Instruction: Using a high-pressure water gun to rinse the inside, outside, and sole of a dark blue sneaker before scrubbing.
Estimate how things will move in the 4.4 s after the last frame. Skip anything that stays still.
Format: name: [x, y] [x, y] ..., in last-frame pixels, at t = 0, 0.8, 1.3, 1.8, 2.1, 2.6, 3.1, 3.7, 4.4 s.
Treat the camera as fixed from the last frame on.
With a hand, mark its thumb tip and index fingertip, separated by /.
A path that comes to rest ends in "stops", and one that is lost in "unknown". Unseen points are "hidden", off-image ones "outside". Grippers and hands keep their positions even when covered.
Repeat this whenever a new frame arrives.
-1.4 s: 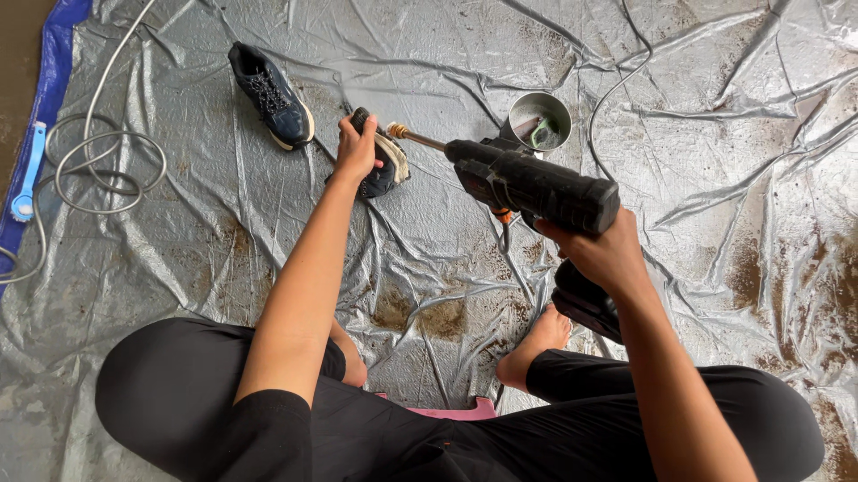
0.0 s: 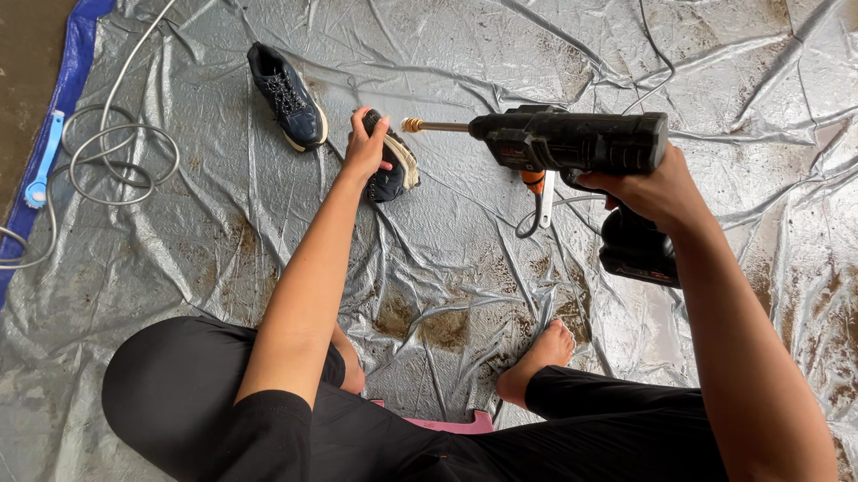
dark blue sneaker with cream sole: [390, 161] [388, 161] [384, 160] [387, 161] [387, 161] [382, 174] [411, 128] [418, 149] [417, 147]
black cordless pressure water gun: [570, 146] [573, 169] [564, 171] [563, 169] [559, 172] [565, 192] [584, 193] [560, 218] [539, 228]
left hand: [383, 117]/[372, 110] [371, 134]/[368, 122] [369, 132]/[364, 117] [375, 134]/[362, 119] [374, 135]/[360, 121] [382, 146]/[345, 151] [404, 149]/[388, 153] [425, 174]/[406, 184] [421, 180]/[411, 196]
right hand: [582, 180]/[592, 166] [589, 204]/[592, 182] [582, 207]/[587, 189] [571, 204]/[584, 207] [572, 208]/[584, 209] [578, 223]/[596, 219] [583, 229]/[608, 245] [562, 248]/[588, 262] [544, 256]/[572, 274]

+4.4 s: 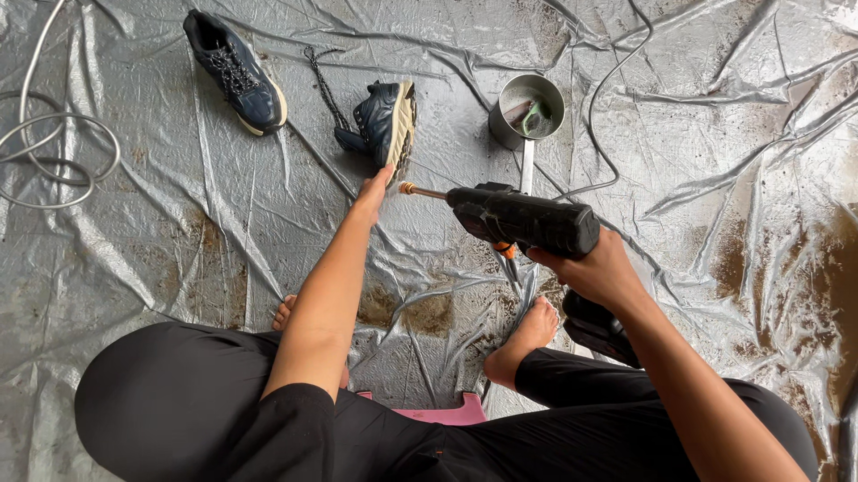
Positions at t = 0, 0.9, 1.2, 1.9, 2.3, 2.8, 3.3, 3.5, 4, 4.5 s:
dark blue sneaker with cream sole: [386, 129] [389, 129] [387, 130] [388, 130] [388, 130] [381, 129] [368, 143] [355, 151] [334, 151] [363, 142]
black cordless pressure water gun: [524, 222] [507, 228] [500, 227] [508, 227] [512, 225] [526, 208] [545, 201] [549, 200] [526, 203] [560, 196]
left hand: [393, 166]/[384, 182] [394, 171]/[387, 186] [395, 171]/[387, 187] [401, 173]/[384, 186] [403, 186]/[378, 178] [382, 163]/[360, 159] [372, 162]/[354, 160] [355, 139]/[333, 143] [324, 122]/[308, 118] [355, 131]/[360, 116]
right hand: [531, 253]/[560, 270] [515, 258]/[540, 260] [508, 255]/[538, 260] [518, 254]/[552, 260] [522, 251]/[553, 255] [534, 246]/[558, 246] [550, 238]/[576, 249] [557, 232]/[579, 242] [538, 239]/[557, 245] [563, 234]/[586, 244]

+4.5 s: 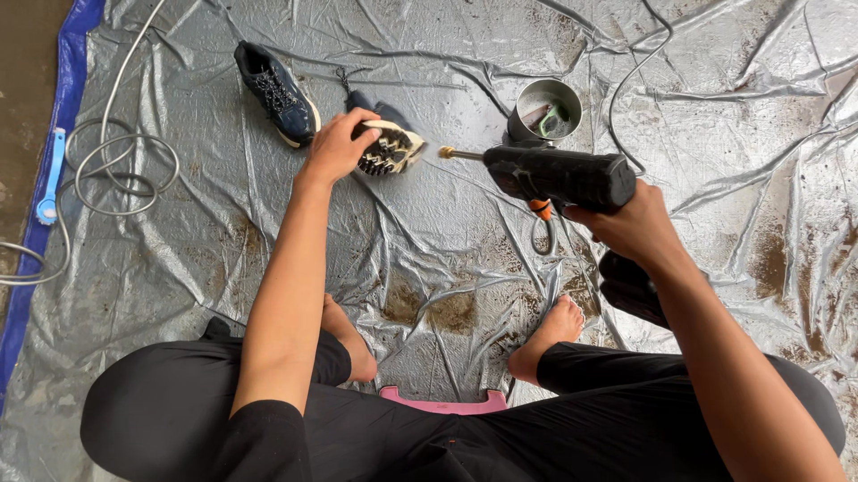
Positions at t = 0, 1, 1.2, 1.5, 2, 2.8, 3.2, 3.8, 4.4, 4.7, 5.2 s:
dark blue sneaker with cream sole: [382, 142] [400, 145] [400, 155] [401, 165] [386, 155] [367, 166] [381, 149] [369, 160] [367, 160] [366, 159] [378, 154]
black cordless pressure water gun: [560, 178] [548, 186] [545, 190] [551, 190] [562, 189] [563, 190] [578, 168] [580, 166] [578, 161] [574, 175] [594, 163]
left hand: [375, 131]/[379, 119] [368, 155]/[357, 146] [373, 158]/[367, 151] [375, 170]/[347, 170] [374, 148]/[351, 129] [369, 134]/[346, 124] [376, 122]/[362, 106] [356, 131]/[349, 123] [357, 131]/[344, 122] [349, 127]/[336, 125] [362, 133]/[347, 120]
right hand: [564, 214]/[588, 223] [561, 220]/[587, 230] [559, 222]/[585, 229] [562, 224]/[594, 224] [570, 220]/[604, 227] [577, 223]/[599, 221] [584, 199]/[605, 191] [593, 203]/[596, 171] [587, 188]/[602, 172] [583, 205]/[597, 189] [604, 199]/[609, 167]

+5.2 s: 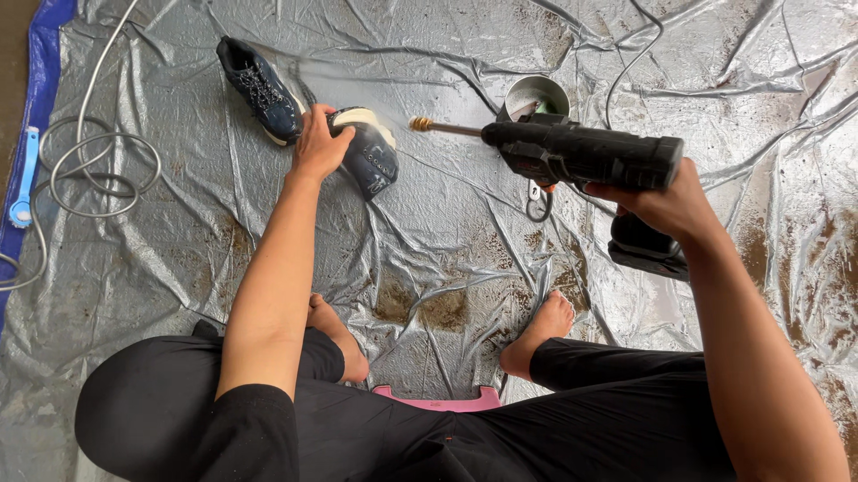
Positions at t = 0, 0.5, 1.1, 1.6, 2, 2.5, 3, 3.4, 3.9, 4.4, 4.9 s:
dark blue sneaker with cream sole: [367, 150] [375, 149] [366, 137] [357, 133] [358, 134] [357, 137] [359, 143] [358, 135] [358, 136] [364, 140] [360, 144]
black cordless pressure water gun: [583, 157] [596, 160] [593, 162] [569, 169] [578, 155] [568, 161] [550, 175] [569, 162] [563, 166] [561, 167] [549, 177]
left hand: [350, 128]/[335, 115] [367, 123]/[356, 109] [347, 108]/[354, 91] [351, 113]/[335, 92] [349, 132]/[331, 101] [355, 130]/[330, 111] [356, 147]/[342, 115] [350, 134]/[329, 98] [349, 159]/[331, 97] [363, 171]/[347, 112] [364, 172]/[341, 115]
right hand: [593, 192]/[599, 160] [607, 198]/[613, 159] [604, 199]/[612, 161] [573, 200]/[595, 195] [583, 191]/[602, 191] [570, 192]/[595, 194] [556, 205]/[578, 201] [568, 192]/[588, 190] [559, 186]/[588, 195] [555, 192]/[583, 200] [550, 200]/[578, 210]

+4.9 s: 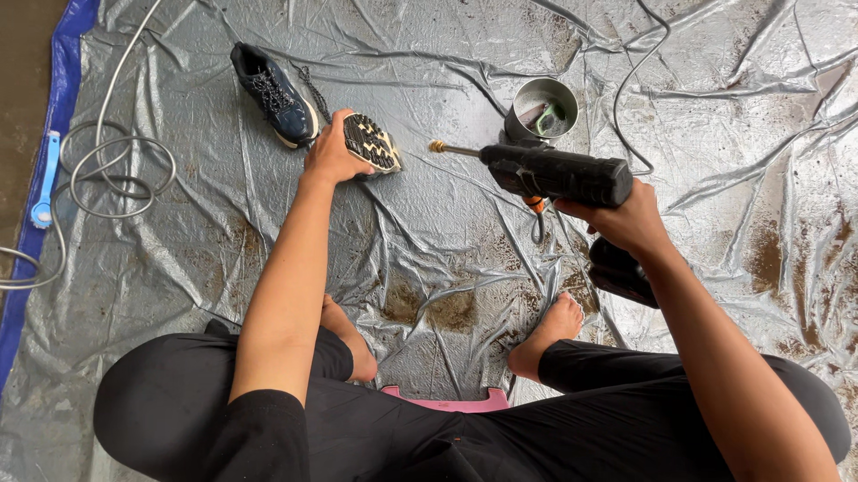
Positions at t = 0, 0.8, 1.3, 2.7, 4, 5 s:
dark blue sneaker with cream sole: [369, 145] [389, 164] [380, 149] [388, 146] [364, 153] [361, 150]
black cordless pressure water gun: [556, 175] [589, 174] [574, 171] [582, 175] [523, 184] [520, 183]
left hand: [373, 172]/[350, 117] [355, 126]/[345, 169] [348, 131]/[323, 137] [357, 153]/[336, 144] [307, 125]/[306, 125] [305, 109]/[308, 115]
right hand: [557, 199]/[585, 209] [594, 202]/[618, 197] [582, 203]/[603, 185] [587, 206]/[606, 182] [523, 210]/[535, 216] [520, 206]/[529, 217]

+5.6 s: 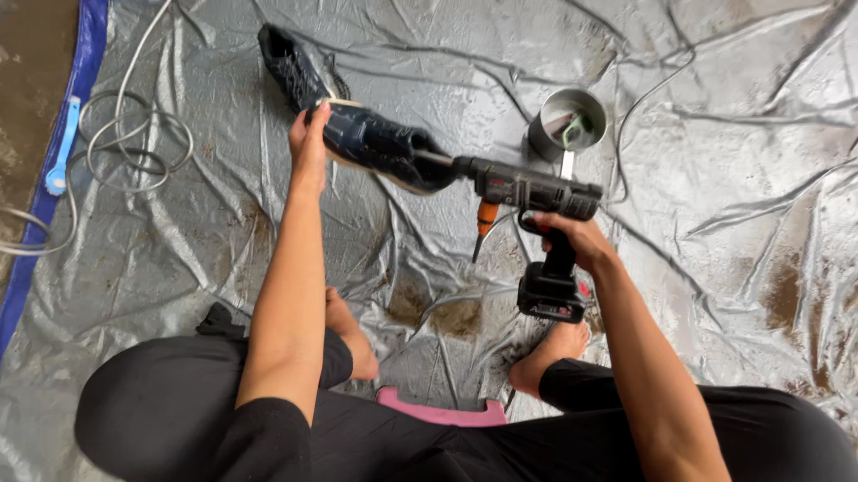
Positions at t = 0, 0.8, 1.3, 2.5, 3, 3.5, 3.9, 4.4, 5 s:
dark blue sneaker with cream sole: [381, 145] [384, 134] [374, 129] [381, 148] [383, 146] [408, 126] [417, 109] [409, 110] [387, 111]
black cordless pressure water gun: [532, 193] [533, 176] [530, 181] [530, 197] [527, 197] [530, 183] [536, 181] stops
left hand: [329, 103]/[330, 110] [336, 86]/[333, 89] [339, 82]/[328, 75] [361, 103]/[342, 95] [363, 104]/[346, 99] [422, 118]/[403, 70] [456, 146]/[462, 111] [410, 88]/[382, 54] [377, 71]/[350, 49]
right hand: [533, 220]/[544, 225] [537, 207]/[541, 216] [531, 207]/[539, 217] [536, 223]/[539, 231] [537, 221]/[541, 230] [535, 206]/[557, 224] [546, 206]/[555, 219] [539, 208]/[546, 210] [535, 211]/[543, 219]

